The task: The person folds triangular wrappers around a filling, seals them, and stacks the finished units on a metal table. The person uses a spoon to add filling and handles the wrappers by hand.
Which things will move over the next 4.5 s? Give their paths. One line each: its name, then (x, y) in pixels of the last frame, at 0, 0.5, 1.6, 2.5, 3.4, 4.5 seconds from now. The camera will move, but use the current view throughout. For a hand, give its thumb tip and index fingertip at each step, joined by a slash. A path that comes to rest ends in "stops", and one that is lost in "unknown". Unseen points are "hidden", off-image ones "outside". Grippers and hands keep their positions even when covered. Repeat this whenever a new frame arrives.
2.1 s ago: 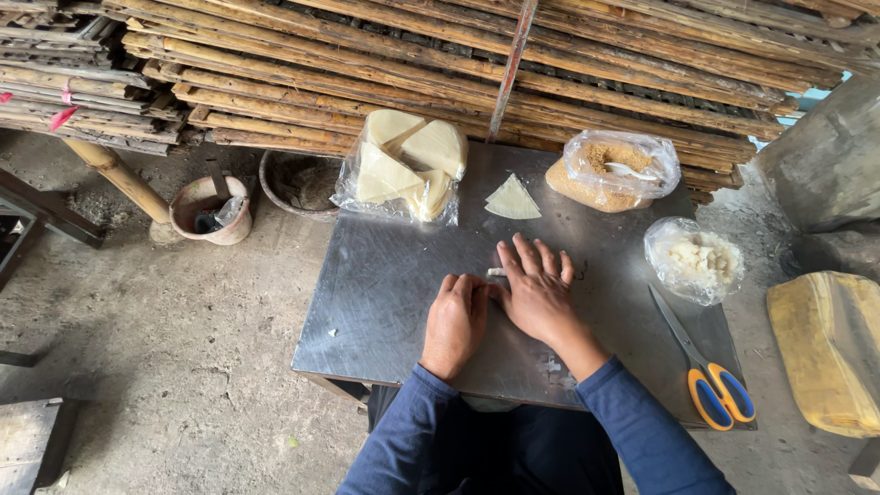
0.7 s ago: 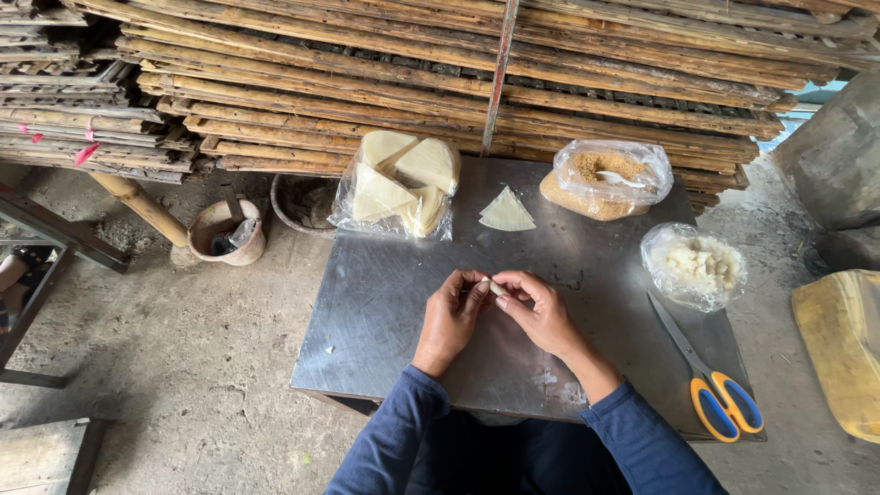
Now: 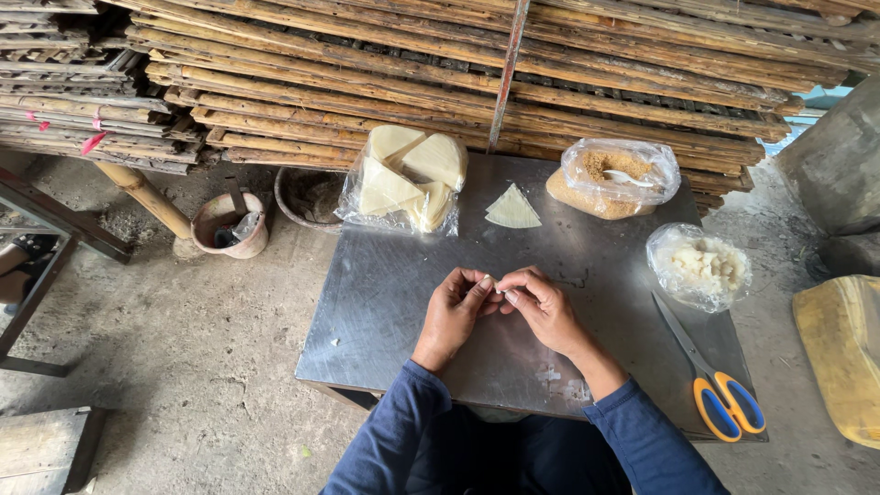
small rolled wrapper: (496, 287) (501, 285) (516, 442) hidden hidden hidden
triangular pastry wrapper: (513, 209) (513, 209) (513, 209) (513, 209) (509, 202) (568, 228)
left hand: (484, 281)/(488, 281) (482, 280)/(487, 279) (462, 270)/(476, 279) (489, 246)/(482, 243) (500, 217)/(490, 216) (501, 216)/(505, 197)
right hand: (508, 292)/(501, 288) (510, 295)/(520, 271) (539, 446)/(546, 416) (540, 470)/(535, 457) (511, 219)/(510, 200) (575, 234)/(585, 209)

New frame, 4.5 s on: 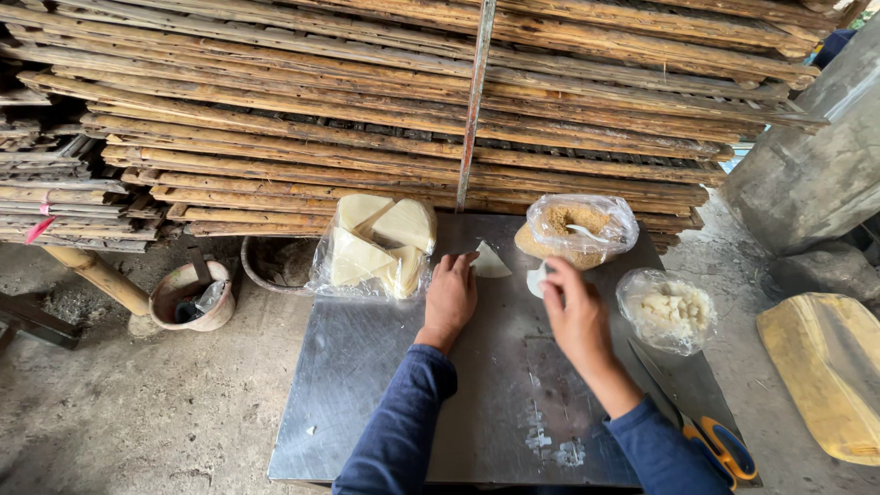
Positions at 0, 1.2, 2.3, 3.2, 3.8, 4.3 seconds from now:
triangular pastry wrapper: (538, 281) (490, 380) (497, 402) (499, 413) stops
left hand: (472, 269)/(475, 250) (473, 403)/(460, 389) (465, 401)/(464, 396) (471, 413)/(463, 406) stops
right hand: (545, 285)/(552, 261) (541, 405)/(504, 377) (517, 426)/(524, 416) (599, 229)/(598, 222) (619, 227)/(615, 227) (616, 223)/(611, 219)

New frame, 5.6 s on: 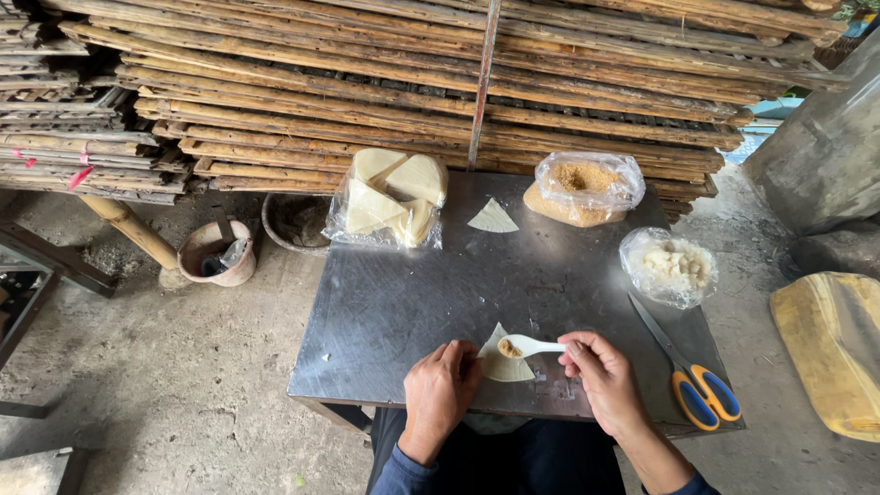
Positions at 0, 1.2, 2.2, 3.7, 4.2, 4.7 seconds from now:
white plastic spoon: (531, 346) (590, 252) (595, 186) stops
left hand: (477, 360)/(469, 351) (476, 361)/(472, 349) (485, 363)/(480, 360) (496, 369)/(491, 360) (496, 374)/(497, 359) (501, 371)/(497, 355)
right hand: (572, 347)/(560, 343) (624, 293)/(617, 278) (534, 387)/(532, 373) (512, 373)/(514, 359) (509, 382)/(508, 366) (510, 375)/(507, 359)

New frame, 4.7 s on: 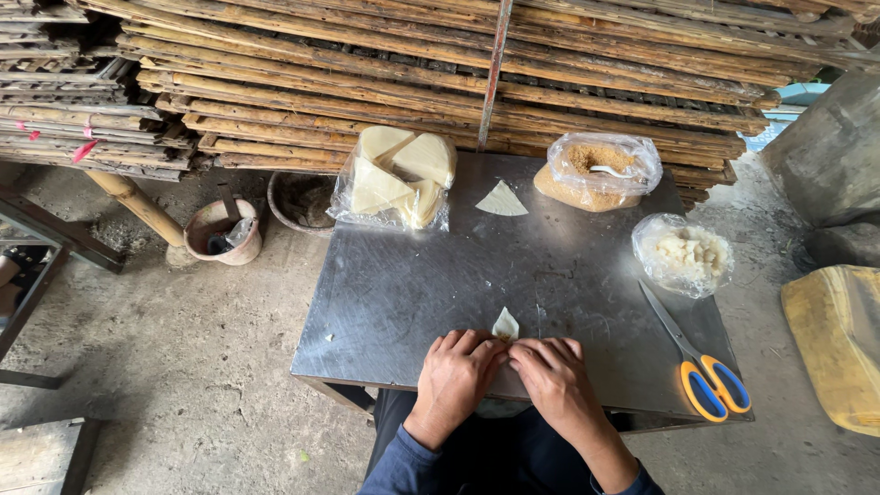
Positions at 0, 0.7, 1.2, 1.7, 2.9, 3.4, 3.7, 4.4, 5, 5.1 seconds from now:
triangular pastry wrapper: (505, 333) (503, 328) (507, 330) (505, 327) (502, 323) (494, 321) (489, 314) (491, 323) (496, 308) (495, 307)
left hand: (505, 358)/(501, 343) (495, 331)/(497, 326) (499, 330)/(499, 327) (501, 343)/(495, 332) (496, 328)/(493, 321) (494, 322)/(489, 317) (479, 311)/(477, 304) (469, 307)/(470, 300) stops
right hand: (514, 362)/(512, 346) (515, 329)/(513, 323) (517, 339)/(511, 330) (515, 343)/(513, 334) (503, 339)/(504, 320) (504, 329)/(502, 309) (494, 337)/(500, 301) (484, 363)/(503, 315) (500, 316)/(503, 298) (499, 312)/(501, 299)

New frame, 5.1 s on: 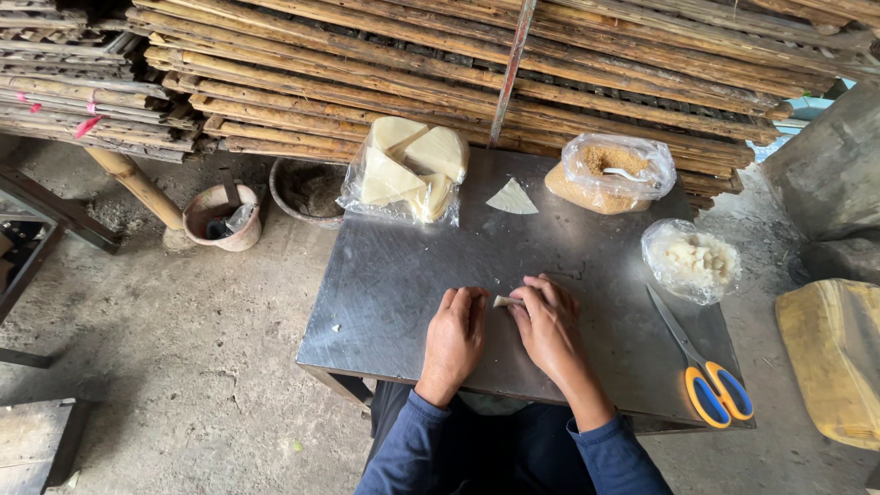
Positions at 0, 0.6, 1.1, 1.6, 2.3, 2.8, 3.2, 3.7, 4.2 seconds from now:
triangular pastry wrapper: (507, 301) (502, 398) hidden hidden hidden hidden hidden hidden hidden
triangular pastry wrapper: (512, 199) (512, 199) (512, 199) (509, 199) (519, 298) (513, 306) (512, 306) stops
white plastic spoon: (622, 173) (622, 173) (622, 173) (622, 173) (622, 173) (623, 176) (626, 185) (641, 175) (544, 271)
left hand: (482, 298)/(481, 293) (488, 302)/(486, 297) (490, 207)/(480, 207) (494, 195)/(480, 192) (496, 293)/(490, 295) (490, 302)/(482, 296) (489, 303)/(482, 298) (484, 304)/(480, 297) (479, 302)/(475, 295)
right hand: (511, 306)/(514, 293) (510, 403)/(511, 393) (512, 383)/(521, 363) (517, 392)/(523, 372) (568, 383)/(573, 362) (621, 202)/(628, 179) (641, 192)/(640, 186) (667, 187)/(664, 184) (581, 281)/(574, 275)

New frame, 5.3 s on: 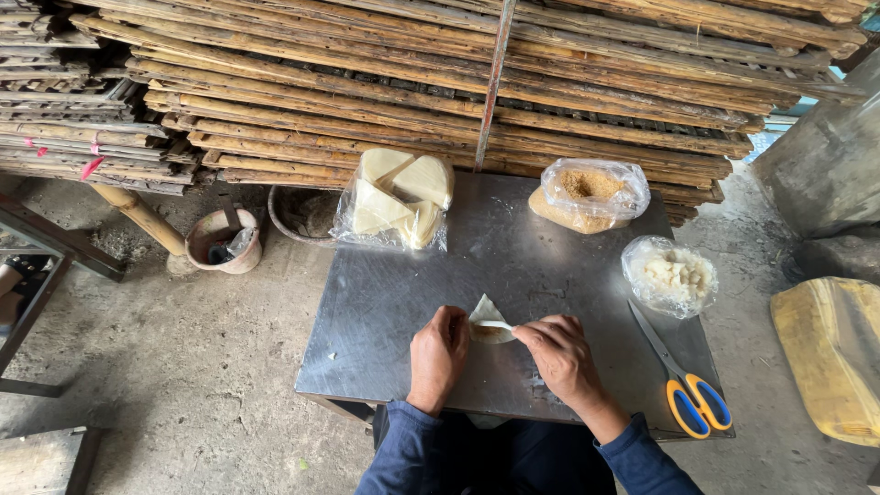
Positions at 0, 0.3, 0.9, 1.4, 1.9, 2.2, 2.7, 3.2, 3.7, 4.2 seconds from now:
white plastic spoon: (495, 325) (511, 317) (613, 179) (603, 183) stops
left hand: (464, 320)/(460, 314) (464, 319)/(460, 315) (469, 321)/(464, 316) (473, 325)/(469, 317) (475, 330)/(475, 321) (477, 331)/(481, 325) stops
right hand: (522, 336)/(515, 325) (539, 330)/(537, 319) (617, 222)/(625, 195) (512, 339)/(508, 331) (509, 338)/(510, 334) (507, 340)/(511, 331) (507, 339)/(511, 336) (508, 327)/(505, 319) (495, 333)/(491, 323) (490, 340)/(490, 330)

